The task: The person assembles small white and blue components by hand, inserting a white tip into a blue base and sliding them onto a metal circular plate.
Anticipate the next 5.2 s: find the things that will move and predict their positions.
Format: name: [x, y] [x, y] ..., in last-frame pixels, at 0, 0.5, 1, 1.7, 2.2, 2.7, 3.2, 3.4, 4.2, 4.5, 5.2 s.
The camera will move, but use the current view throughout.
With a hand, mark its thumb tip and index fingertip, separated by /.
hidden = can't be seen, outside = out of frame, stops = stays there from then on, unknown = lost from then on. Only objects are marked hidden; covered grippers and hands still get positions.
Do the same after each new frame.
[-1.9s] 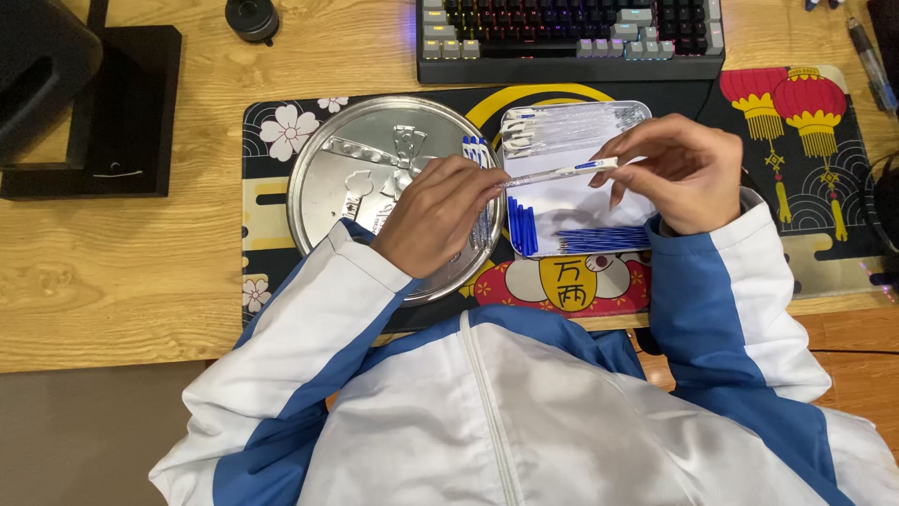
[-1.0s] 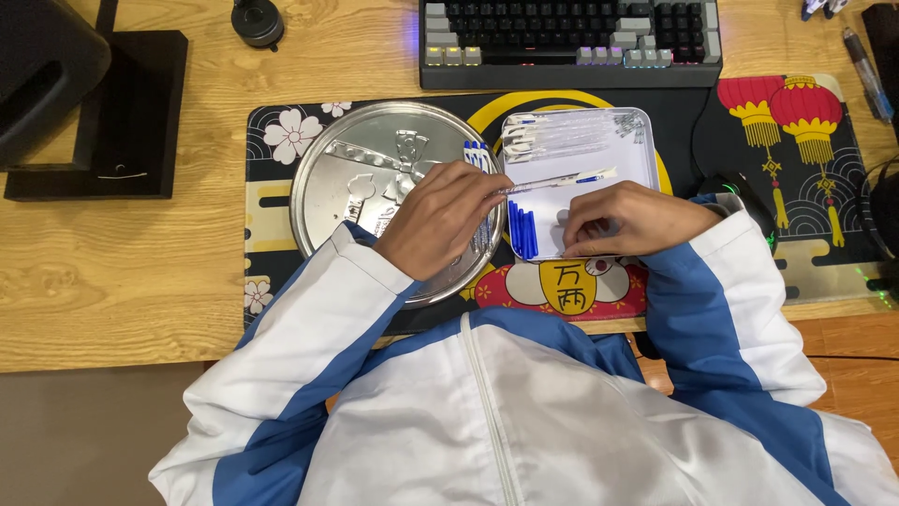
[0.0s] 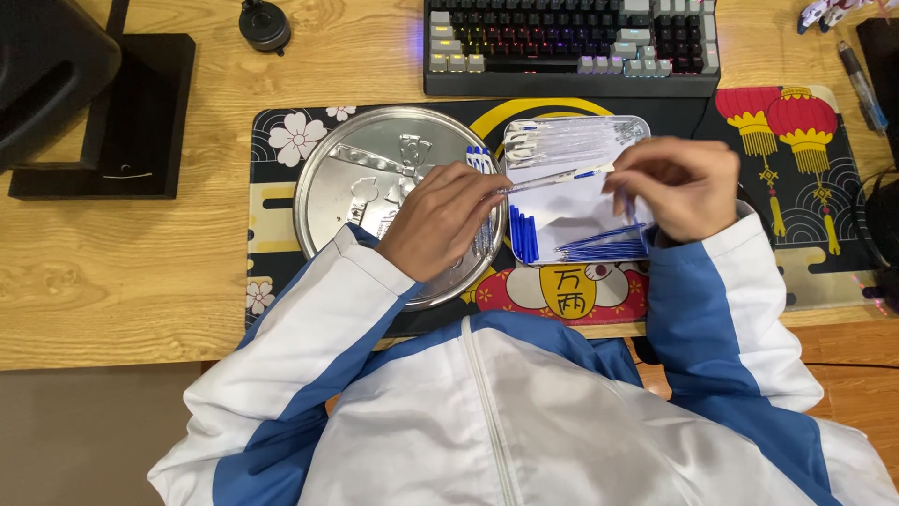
thin blue ink refill: [636, 225] [652, 175] [712, 154] [686, 174] [555, 175] [558, 175] [560, 178] stops
right hand: [604, 182]/[614, 172] [654, 129]/[651, 117] [626, 158]/[610, 156] [606, 187]/[589, 169] [537, 238]/[523, 198] [542, 243]/[519, 208] [557, 235]/[538, 204] [562, 235]/[546, 218] [563, 231]/[545, 218] [565, 224]/[550, 214] [571, 224]/[560, 211]

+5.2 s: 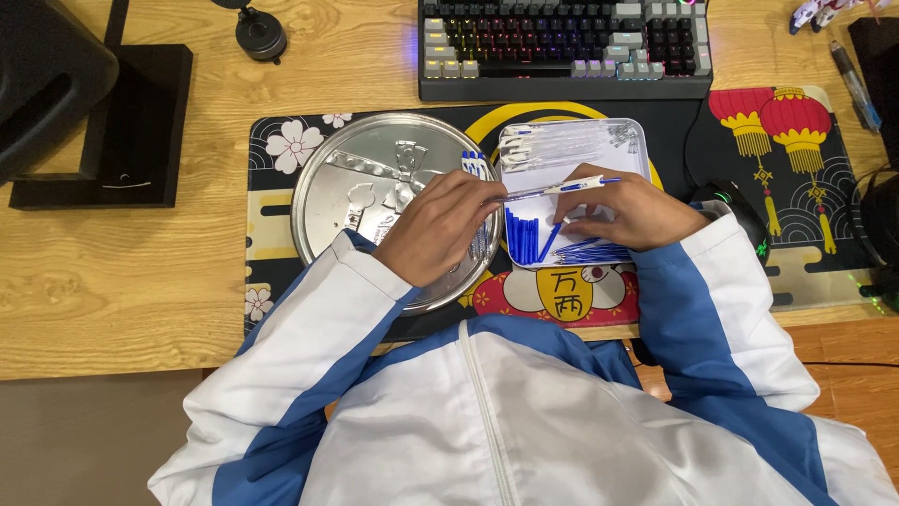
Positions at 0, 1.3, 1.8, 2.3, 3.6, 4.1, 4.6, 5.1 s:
clear pen barrel with white clip: [551, 190] [548, 191] [549, 188] [548, 188] [541, 180] [542, 182] [545, 201] [546, 208]
blue pen plunger: [549, 242] [566, 186] [546, 203] [549, 203] [631, 157] [614, 169] [607, 205] [568, 210]
right hand: [567, 227]/[556, 215] [578, 203]/[572, 188] [559, 222]/[553, 210] [561, 225]/[552, 213] [612, 161]/[608, 158] [592, 177]/[585, 165] [627, 213]/[559, 195] [586, 223]/[564, 207]

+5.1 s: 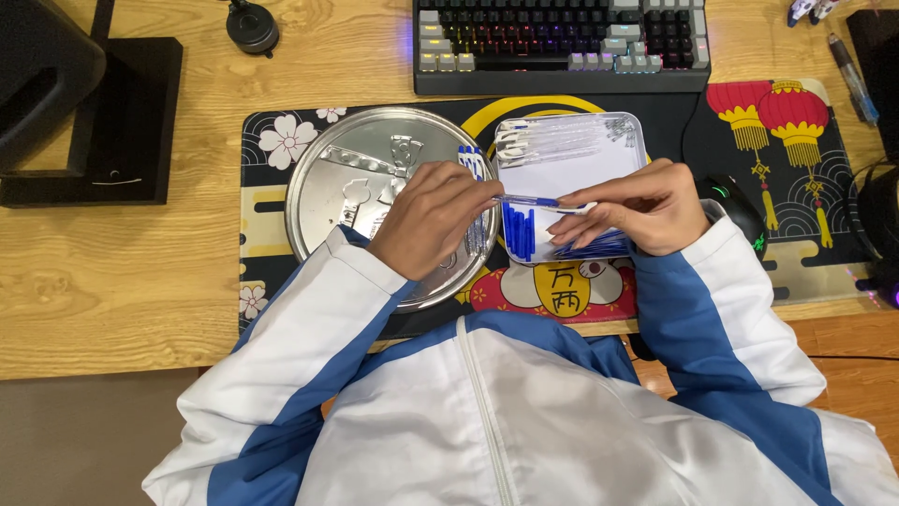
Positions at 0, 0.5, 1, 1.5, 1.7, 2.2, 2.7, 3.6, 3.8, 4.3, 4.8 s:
clear pen barrel with white clip: [542, 202] [542, 199] [489, 144] [437, 176] [445, 187] [456, 199] stops
blue pen plunger: [565, 204] [567, 200] [515, 109] [437, 147] [444, 155] [454, 164] stops
clear pen barrel with white clip: hidden hidden hidden hidden hidden [544, 158] [546, 159] [554, 171] [559, 180] [564, 195] [569, 181]
left hand: [485, 204]/[506, 189] [487, 208]/[505, 191] [474, 189]/[485, 156] [447, 216]/[430, 157] [452, 231]/[438, 167] [467, 230]/[449, 184] [470, 221]/[453, 177] [463, 211]/[453, 161] [462, 211]/[454, 160] [457, 202]/[453, 152] [486, 206]/[502, 170]
right hand: [583, 217]/[561, 202] [545, 209]/[531, 187] [616, 141]/[602, 98] [613, 144]/[585, 129] [607, 151]/[578, 140] [587, 162]/[564, 156] [571, 174]/[564, 166] [568, 183]/[559, 169] [568, 187]/[562, 178] [565, 203]/[576, 187] [550, 197]/[550, 185]

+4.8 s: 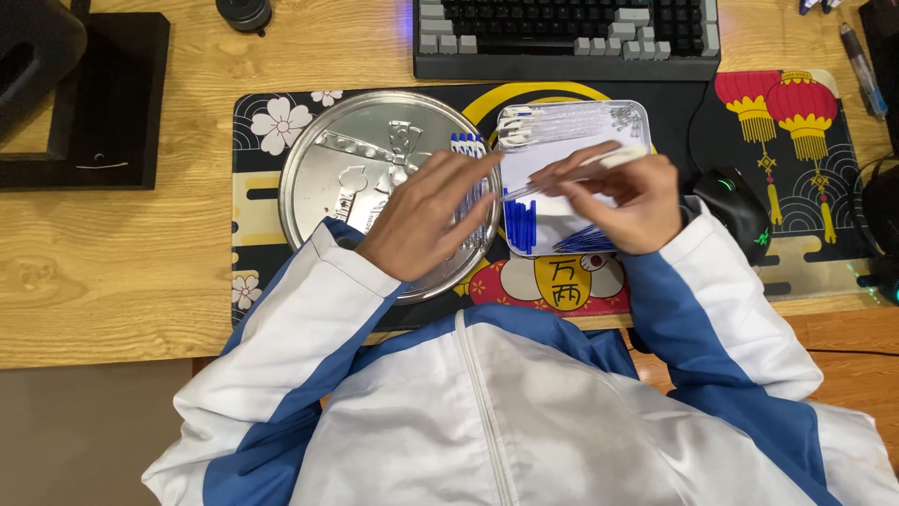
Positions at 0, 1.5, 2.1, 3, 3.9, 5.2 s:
clear pen barrel with white clip: [576, 171] [539, 164] stops
small metal spring: hidden [633, 136] [621, 147] [612, 154] [568, 182] [557, 183]
left hand: [489, 196]/[506, 159] [491, 197]/[499, 176] [487, 198]/[495, 178] [487, 198]/[495, 177] [486, 199]/[494, 183] [488, 198]/[492, 185]
right hand: [555, 187]/[556, 175] [639, 138]/[645, 123] [626, 150]/[634, 142] [614, 158]/[621, 150] [578, 187]/[574, 178] [565, 190]/[559, 179]

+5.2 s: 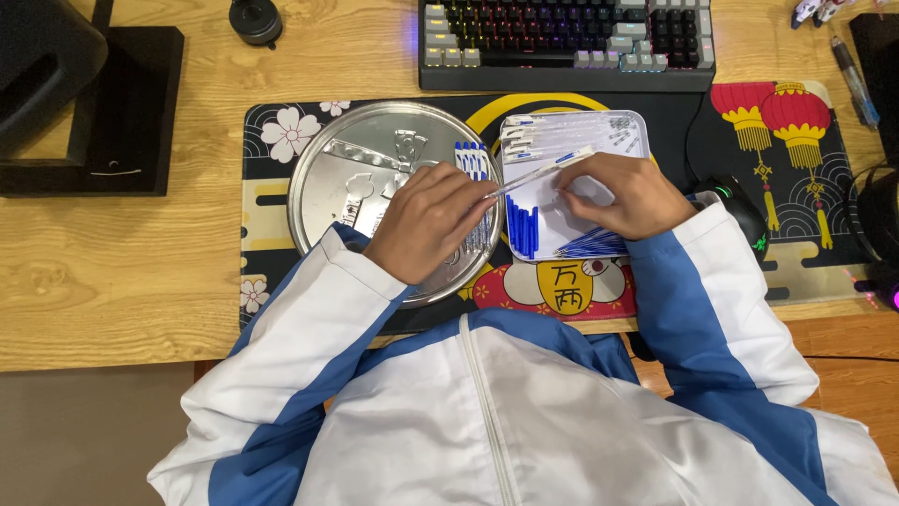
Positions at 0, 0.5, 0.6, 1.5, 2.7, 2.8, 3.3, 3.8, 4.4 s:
small metal spring: [558, 190] [584, 185] [582, 185] [601, 150] hidden hidden hidden hidden hidden
thin blue ink refill: hidden hidden hidden hidden [598, 239] [600, 242] [596, 248] [638, 189] [704, 138]
right hand: [566, 197]/[559, 186] [585, 186]/[583, 181] [587, 186]/[580, 184] [608, 149]/[599, 146] [577, 269]/[568, 254] [575, 265]/[568, 254] [574, 247]/[564, 250] [611, 152]/[628, 146] [648, 131]/[636, 129]

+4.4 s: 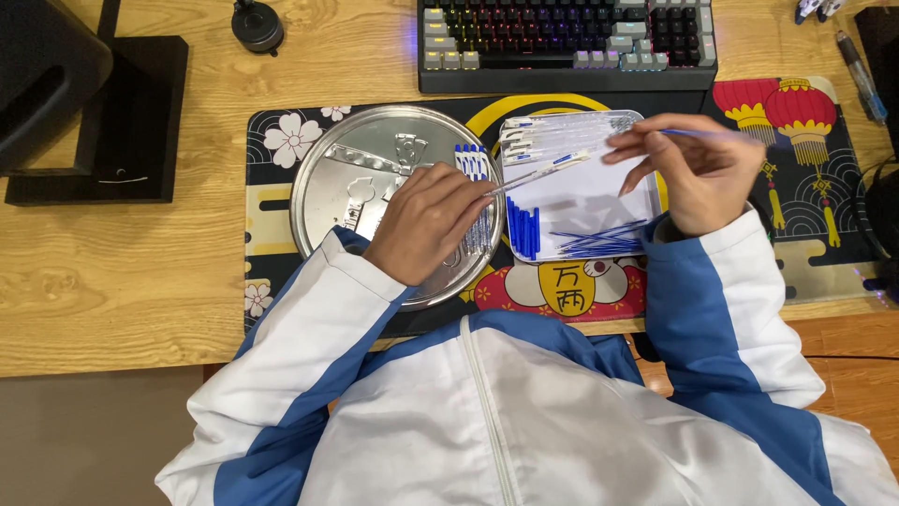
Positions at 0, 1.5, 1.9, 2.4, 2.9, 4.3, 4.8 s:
clear pen barrel with white clip: [537, 173] [513, 161] [521, 161] [524, 165] [525, 165] [532, 170] [537, 182]
thin blue ink refill: [702, 136] [507, 168] [514, 168] [517, 170] [519, 170] [525, 175] [530, 186]
blue pen plunger: hidden [537, 230] [539, 229] [540, 237] [537, 240] [613, 165] [624, 156]
right hand: [646, 130]/[634, 128] [548, 237]/[544, 210] [554, 227]/[548, 204] [555, 236]/[543, 213] [542, 237]/[534, 226] [607, 166]/[618, 159] [609, 155]/[612, 155]

